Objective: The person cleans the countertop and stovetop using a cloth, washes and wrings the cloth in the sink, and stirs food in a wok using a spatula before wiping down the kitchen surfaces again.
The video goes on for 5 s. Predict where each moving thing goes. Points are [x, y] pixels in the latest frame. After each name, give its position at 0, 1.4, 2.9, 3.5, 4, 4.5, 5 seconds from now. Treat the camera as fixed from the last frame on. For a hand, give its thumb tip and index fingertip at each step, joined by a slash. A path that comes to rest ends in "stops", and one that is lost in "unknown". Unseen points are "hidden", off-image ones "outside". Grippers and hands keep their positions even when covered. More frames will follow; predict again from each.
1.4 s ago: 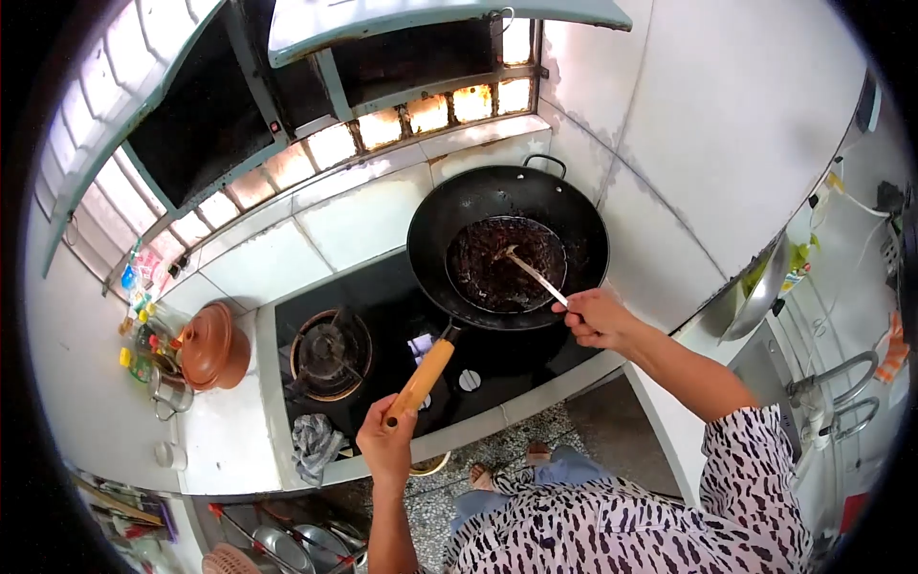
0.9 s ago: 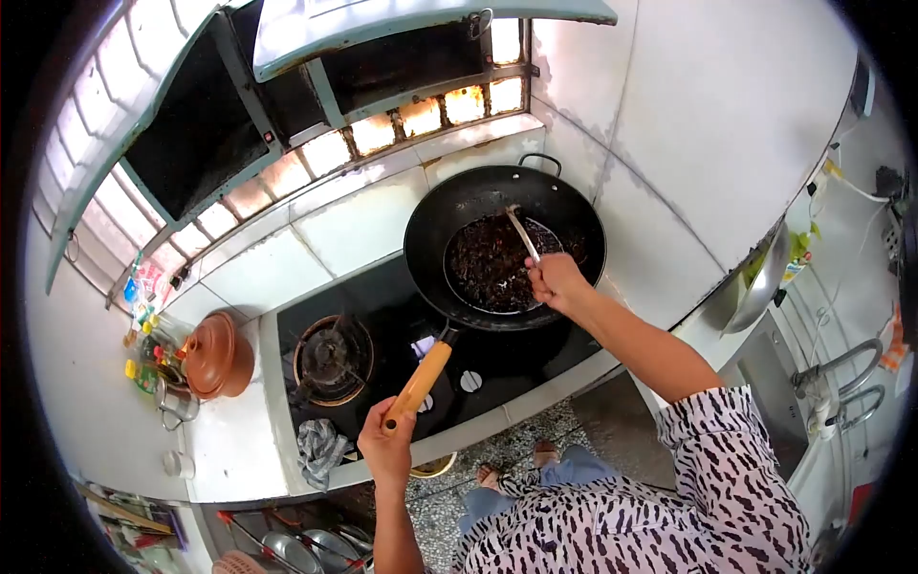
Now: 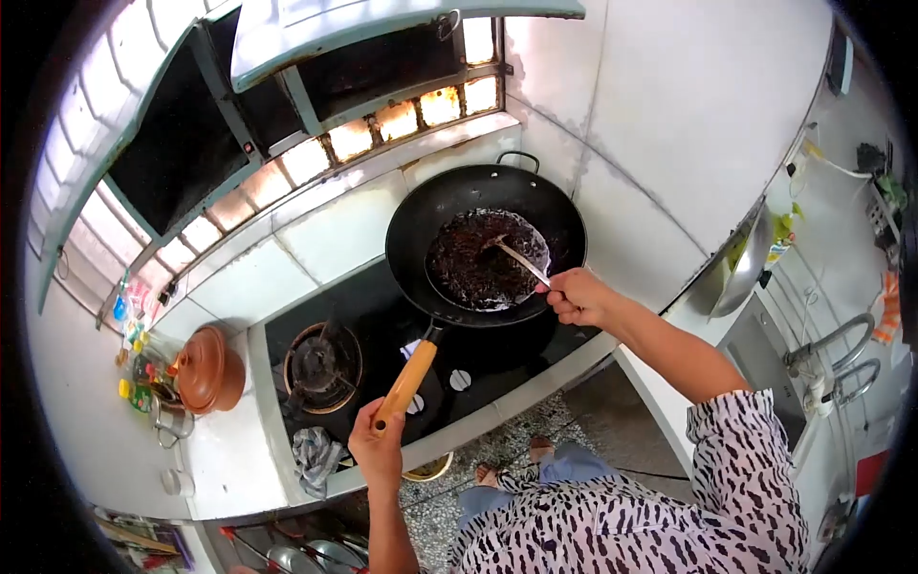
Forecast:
metal spatula: [522, 261] [531, 277] [453, 296] [428, 291] stops
blue-grey striped cloth: [317, 458] [317, 458] [317, 458] [323, 456] [501, 522] [601, 531] [708, 514]
left hand: [398, 413]/[384, 402] [395, 412]/[381, 403] [343, 443]/[345, 422] [343, 450]/[324, 439] [476, 528]/[475, 518] [595, 556]/[601, 540] [701, 528]/[695, 512]
right hand: [554, 285]/[544, 289] [560, 312]/[550, 317] [424, 353]/[418, 353] [362, 478]/[356, 456] [531, 496]/[521, 487] [621, 535]/[608, 524] [734, 521]/[728, 513]

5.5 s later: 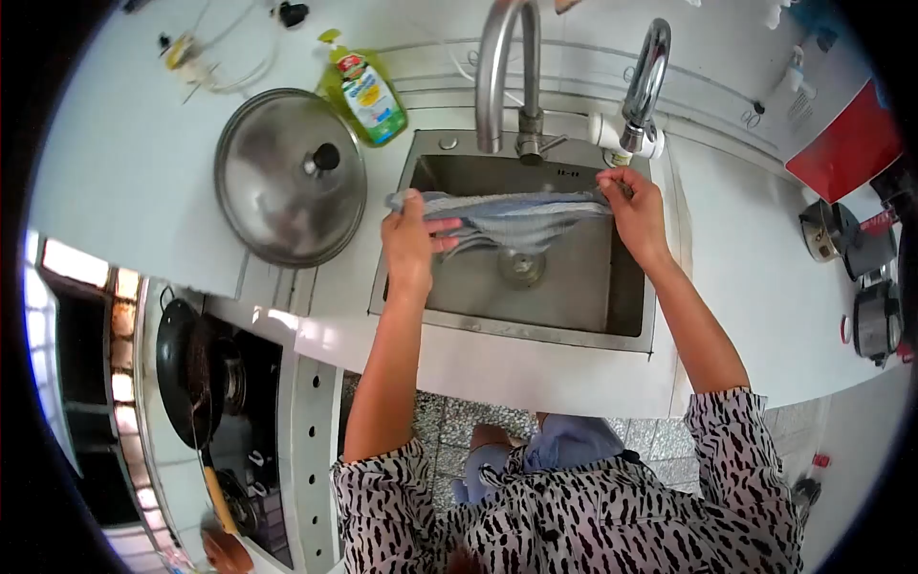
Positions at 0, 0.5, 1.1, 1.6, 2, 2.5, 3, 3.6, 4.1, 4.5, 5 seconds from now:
blue-grey striped cloth: [505, 220] [533, 236] [531, 242] [505, 220] [525, 240] [500, 236] [562, 241] [523, 239] [508, 201] [513, 232] [519, 237]
left hand: [425, 194]/[440, 211] [499, 284]/[498, 273] [451, 234]/[441, 225] [496, 217]/[515, 234] [454, 218]/[457, 224] [476, 225]/[478, 239] [571, 243]/[568, 234] [453, 243]/[455, 241] [483, 198]/[510, 201] [457, 245]/[457, 237] [485, 256]/[479, 237]
right hand: [604, 186]/[602, 185] [561, 285]/[554, 270] [565, 237]/[587, 208] [442, 250]/[450, 242] [580, 234]/[589, 234] [518, 235]/[524, 238] [566, 237]/[569, 248] [582, 220]/[596, 223] [454, 240]/[464, 227] [566, 218]/[586, 232] [580, 158]/[593, 135]

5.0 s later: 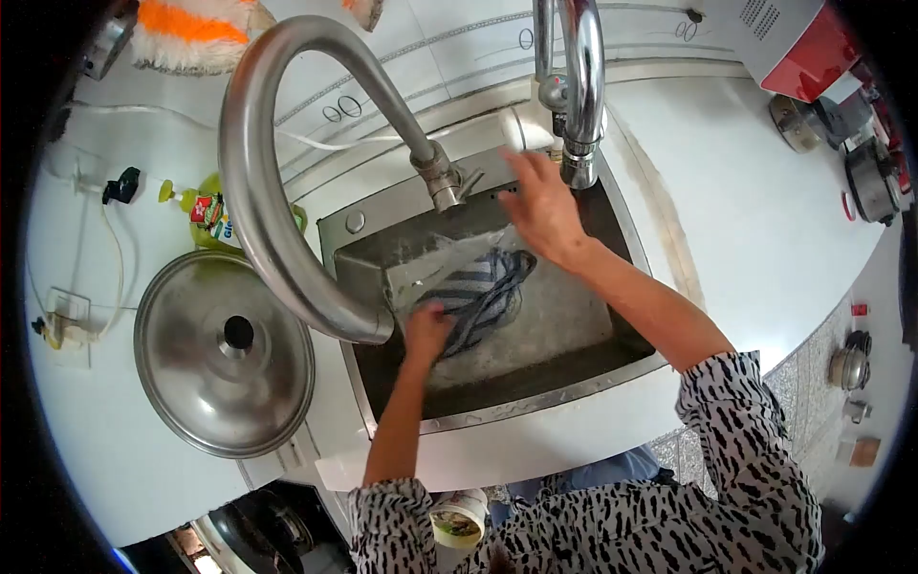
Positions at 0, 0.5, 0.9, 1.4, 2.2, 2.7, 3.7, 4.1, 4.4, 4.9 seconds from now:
blue-grey striped cloth: [479, 297] [467, 316] [465, 330] [455, 358] [474, 334] [489, 309] [509, 323] [479, 343] [477, 371] [466, 367]
left hand: [454, 326]/[439, 305] [443, 326]/[446, 324] [440, 328]/[445, 321] [409, 362]/[410, 358] [483, 324]/[484, 303] [461, 337]/[456, 333] [477, 353]/[470, 340] [449, 358]/[449, 339] [443, 405]/[457, 362] [407, 306]/[445, 293]
right hand: [510, 194]/[515, 156] [471, 193]/[475, 186] [480, 201]/[482, 183] [440, 307]/[442, 305] [485, 334]/[483, 334] [508, 296]/[502, 277] [461, 223]/[465, 222] [460, 200]/[475, 201] [485, 306]/[472, 338] [489, 330]/[449, 358]

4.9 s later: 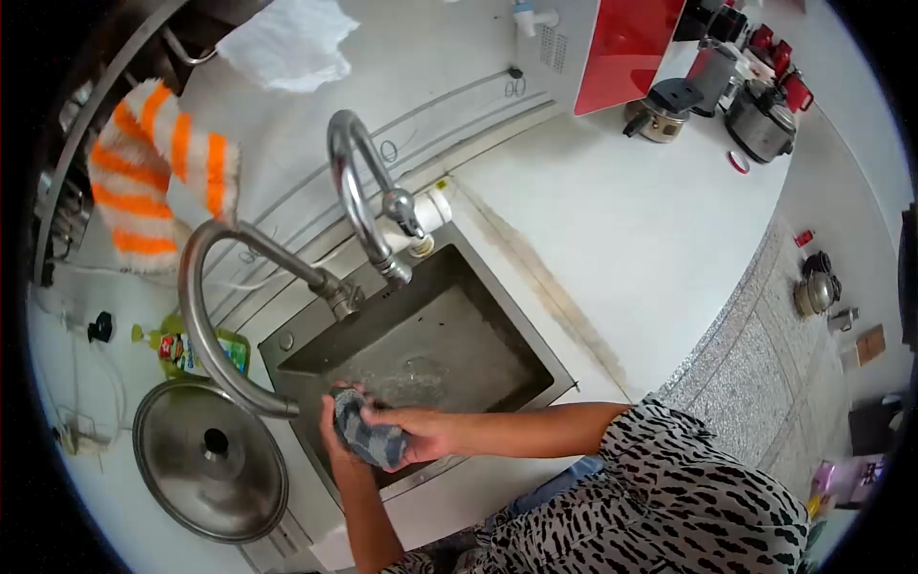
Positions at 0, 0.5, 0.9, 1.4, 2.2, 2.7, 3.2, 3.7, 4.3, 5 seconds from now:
blue-grey striped cloth: [367, 429] [392, 390] [381, 404] [343, 404] [391, 393] [390, 435] [390, 476] [437, 560] [594, 423] [627, 290]
left hand: [317, 396]/[342, 382] [388, 368]/[380, 361] [341, 391]/[361, 372] [336, 401]/[344, 379] [420, 391]/[422, 397] [449, 395]/[446, 395] [361, 450]/[378, 440] [355, 559]/[385, 542] [539, 442]/[520, 423] [633, 310]/[625, 282]
right hand: [371, 400]/[357, 426] [405, 415]/[408, 376] [377, 398]/[379, 383] [343, 421]/[340, 400] [397, 471]/[387, 462] [416, 462]/[405, 460] [419, 491]/[388, 477] outside/[454, 531] [645, 414]/[639, 390] [653, 320]/[651, 290]

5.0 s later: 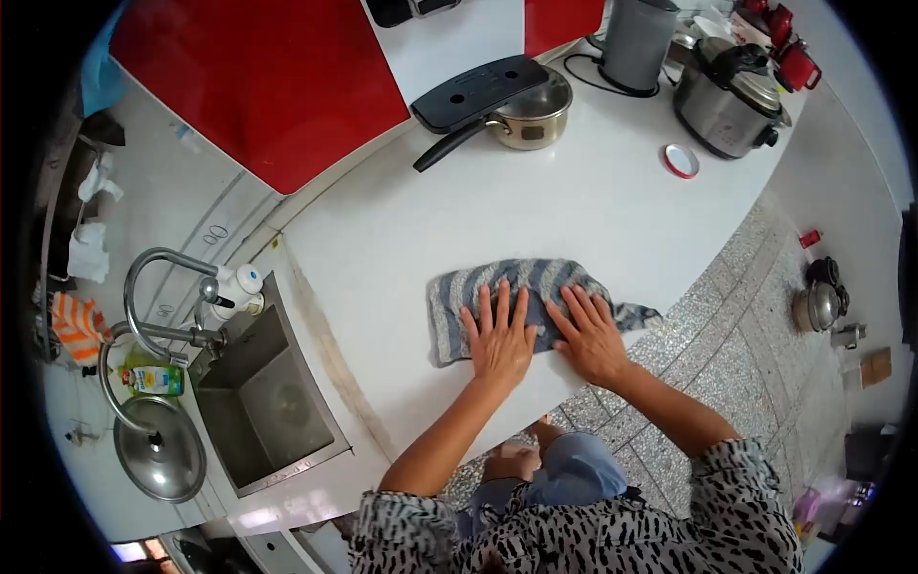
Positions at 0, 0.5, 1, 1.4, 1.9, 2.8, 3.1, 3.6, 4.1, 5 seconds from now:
blue-grey striped cloth: [524, 304] [409, 229] [421, 317] [502, 365] [339, 226] [327, 481] [245, 502] [250, 506] [216, 402] [272, 323]
steel lid with black knob: [159, 449] [159, 449] [159, 449] [159, 449] [159, 449] [159, 449] [159, 449] [159, 449] [136, 448] [147, 445]
left hand: [533, 329]/[522, 293] [414, 246]/[387, 221] [436, 340]/[406, 317] [530, 383]/[497, 356] [346, 234]/[325, 219] [350, 503]/[320, 487] [252, 516]/[236, 507] [160, 457]/[176, 440] [143, 434]/[142, 424] [150, 440]/[167, 425]
right hand: [558, 344]/[555, 306] [430, 232]/[414, 214] [452, 330]/[426, 312] [546, 368]/[521, 344] [355, 215]/[339, 198] [379, 497]/[343, 491] [269, 514]/[248, 506] [260, 536]/[245, 522] [210, 382]/[202, 385] [262, 297]/[255, 285]

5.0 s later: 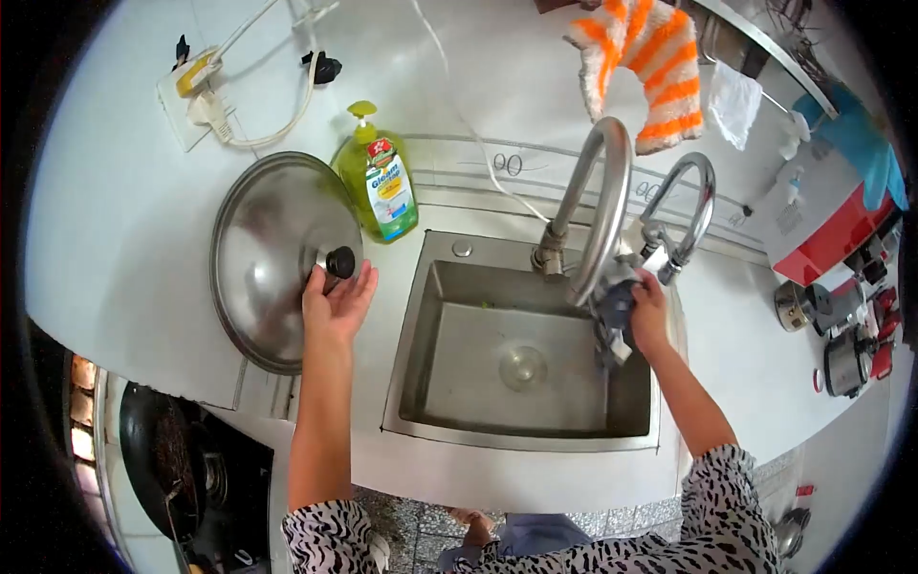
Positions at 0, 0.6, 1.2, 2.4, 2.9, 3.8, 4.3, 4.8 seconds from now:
blue-grey striped cloth: [617, 311] [594, 316] [682, 445] [239, 551] [262, 522] hidden outside outside
left hand: [317, 267]/[352, 274] [316, 268]/[344, 265] [327, 294]/[353, 308] [244, 562]/[233, 548] [279, 526]/[261, 521] unknown
right hand: [635, 290]/[631, 275] [597, 286]/[592, 270] [685, 489]/[679, 488] [251, 549]/[239, 535] [350, 549]/[336, 539] outside outside outside/[227, 559]

